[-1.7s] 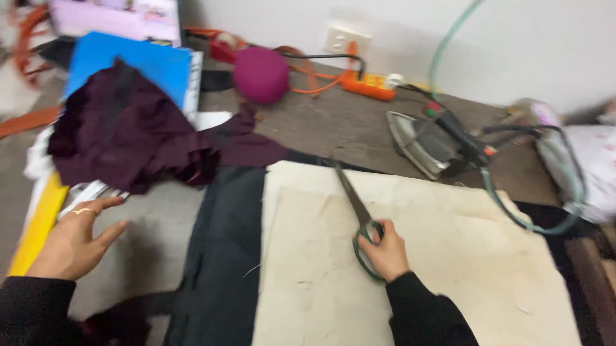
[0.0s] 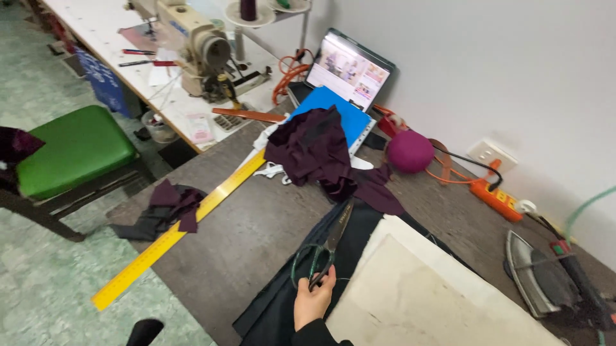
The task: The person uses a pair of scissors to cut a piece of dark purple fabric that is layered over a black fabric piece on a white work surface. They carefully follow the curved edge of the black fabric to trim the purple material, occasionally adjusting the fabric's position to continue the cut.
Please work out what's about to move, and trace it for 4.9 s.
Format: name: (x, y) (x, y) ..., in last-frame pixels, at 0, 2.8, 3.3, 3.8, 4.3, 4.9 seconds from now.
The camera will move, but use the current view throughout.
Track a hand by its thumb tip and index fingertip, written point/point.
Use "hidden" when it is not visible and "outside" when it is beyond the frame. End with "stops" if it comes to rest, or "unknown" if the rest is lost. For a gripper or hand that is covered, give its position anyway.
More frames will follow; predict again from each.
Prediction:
large green-handled scissors: (324, 252) (297, 224) (297, 224) (297, 224) (325, 215) (345, 234)
right hand: (308, 276)/(336, 270) (142, 194)/(146, 197) (148, 258)/(147, 260) outside (285, 292)/(283, 293) (324, 255)/(345, 248)

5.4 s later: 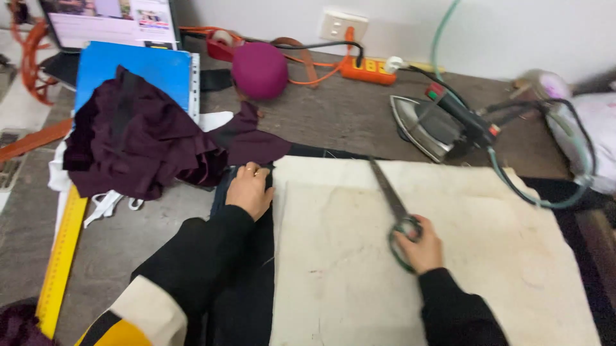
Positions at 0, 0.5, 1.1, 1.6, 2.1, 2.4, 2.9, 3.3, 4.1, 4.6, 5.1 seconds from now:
large green-handled scissors: (400, 219) (413, 207) (418, 208) (418, 208) (418, 208) (418, 208) (418, 208) (418, 208) (475, 223) (534, 323) (508, 329)
curved purple fabric piece with black strip: (248, 143) (251, 138) (324, 294) (308, 280) (334, 279) (374, 268) (348, 293) (350, 299) (352, 300) (355, 305) (355, 306)
crumpled heap of purple velvet: (135, 139) (135, 139) (207, 180) (211, 150) (203, 155) stops
left hand: (271, 190)/(266, 174) (273, 157)/(279, 152) (314, 264)/(315, 249) (178, 121)/(177, 115) (271, 239)/(278, 229) (278, 243)/(290, 227) (256, 285)/(272, 275) (335, 311)/(343, 299) (450, 340)/(453, 320) outside/(471, 332) (431, 329)/(432, 318)
right hand: (395, 234)/(412, 217) (416, 221)/(426, 205) (386, 278)/(390, 273) (394, 309)/(404, 306) (423, 328)/(429, 326) (500, 314)/(508, 306) (474, 316)/(471, 305) (477, 260)/(477, 244) (489, 258)/(486, 226) (541, 335)/(541, 343) (513, 341)/outside

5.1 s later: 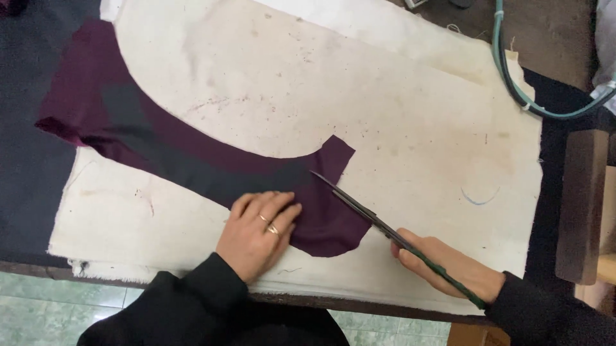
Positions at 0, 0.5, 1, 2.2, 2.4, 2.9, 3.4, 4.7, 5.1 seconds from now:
large green-handled scissors: (399, 240) (398, 247) (381, 244) (373, 244) (375, 244) (366, 236) (381, 228) (385, 110) (385, 109)
curved purple fabric piece with black strip: (193, 171) (189, 172) (189, 172) (185, 169) (188, 169) (187, 169) (182, 164) (218, 175) (223, 180)
left hand: (296, 221)/(300, 208) (292, 218)/(297, 207) (291, 218)/(296, 208) (291, 219)/(295, 210) (292, 218)/(295, 210) (290, 219)/(295, 210) (285, 221)/(292, 209) (287, 217)/(275, 197) (286, 218)/(276, 199)
right hand: (398, 254)/(399, 265) (394, 262)/(410, 271) (380, 258)/(359, 255) (369, 256)/(368, 274) (369, 254)/(354, 256) (359, 243)/(360, 260) (378, 236)/(393, 254) (394, 120)/(409, 114) (388, 124)/(400, 121)

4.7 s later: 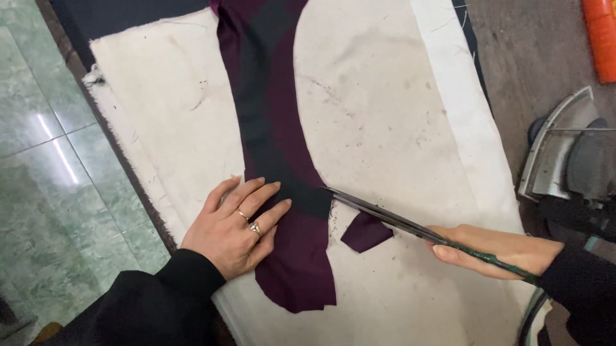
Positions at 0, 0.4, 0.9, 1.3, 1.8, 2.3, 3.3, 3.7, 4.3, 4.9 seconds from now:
large green-handled scissors: (430, 235) (429, 234) (427, 233) (428, 232) (421, 235) (418, 238) (408, 242) (406, 244) (394, 249) (373, 253)
curved purple fabric piece with black strip: (269, 135) (267, 142) (265, 142) (265, 141) (264, 140) (263, 139) (263, 141) (262, 139) (259, 138) (257, 137)
right hand: (433, 251)/(446, 260) (424, 249)/(432, 255) (425, 250)/(442, 259) (425, 248)/(444, 257) (420, 253)/(439, 263) (413, 254)/(429, 264) (401, 255)/(417, 267) (396, 257)/(421, 268) (389, 263)/(410, 277) (368, 268)/(392, 286)

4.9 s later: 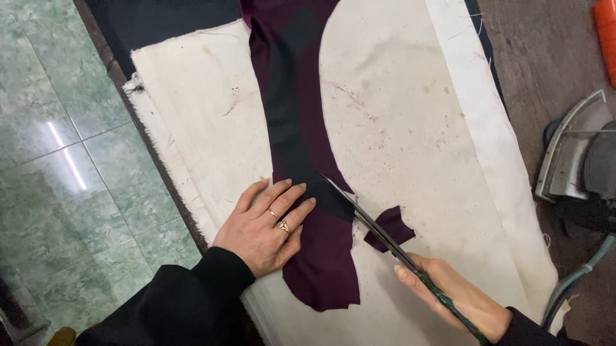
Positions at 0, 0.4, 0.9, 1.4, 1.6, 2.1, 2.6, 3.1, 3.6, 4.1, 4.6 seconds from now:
large green-handled scissors: (399, 254) (387, 252) (378, 253) (373, 263) (363, 256) (353, 257) (343, 248) (339, 247) (331, 242) (324, 243) (317, 233)
curved purple fabric piece with black strip: (291, 142) (288, 132) (286, 125) (289, 120) (289, 114) (284, 110) (280, 105) (279, 103) (280, 101) (279, 100) (275, 96)
left hand: (304, 224)/(315, 199) (303, 223)/(311, 193) (303, 220)/(311, 192) (266, 160)/(284, 135) (266, 156)/(286, 136) (262, 154)/(282, 133) (259, 154)/(280, 132) (260, 154)/(278, 132) (258, 153)/(277, 131) (255, 153)/(274, 130) (256, 152)/(275, 126)
right hand: (396, 268)/(419, 285) (381, 265)/(402, 286) (368, 266)/(390, 289) (359, 269)/(371, 293) (350, 259)/(361, 287) (337, 263)/(354, 290) (327, 248)/(342, 278) (321, 247)/(308, 265) (313, 240)/(332, 272) (305, 241)/(325, 274) (299, 228)/(314, 260)

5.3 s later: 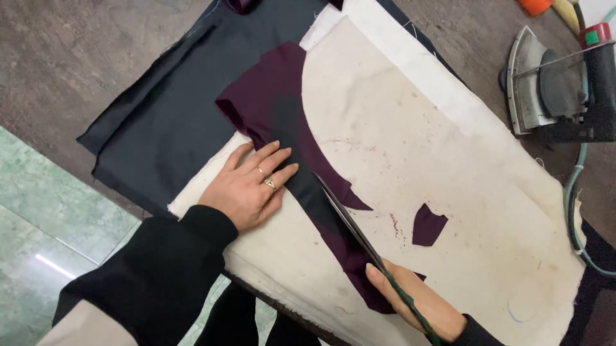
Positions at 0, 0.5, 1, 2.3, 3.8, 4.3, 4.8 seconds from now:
large green-handled scissors: (377, 260) (366, 257) (361, 255) (333, 243) (295, 231) (284, 228) (276, 213)
curved purple fabric piece with black strip: (302, 177) (295, 176) (294, 173) (289, 163) (280, 156) (276, 148) (273, 144)
left hand: (285, 191)/(296, 167) (282, 189)/(292, 167) (280, 190)/(290, 167) (265, 158)/(280, 139) (260, 143)/(278, 119) (261, 140)/(279, 116) (260, 140)/(281, 111)
right hand: (364, 266)/(374, 285) (353, 264)/(371, 286) (348, 262)/(363, 283) (323, 250)/(338, 276) (281, 229)/(292, 262) (270, 225)/(274, 260) (262, 209)/(255, 243)

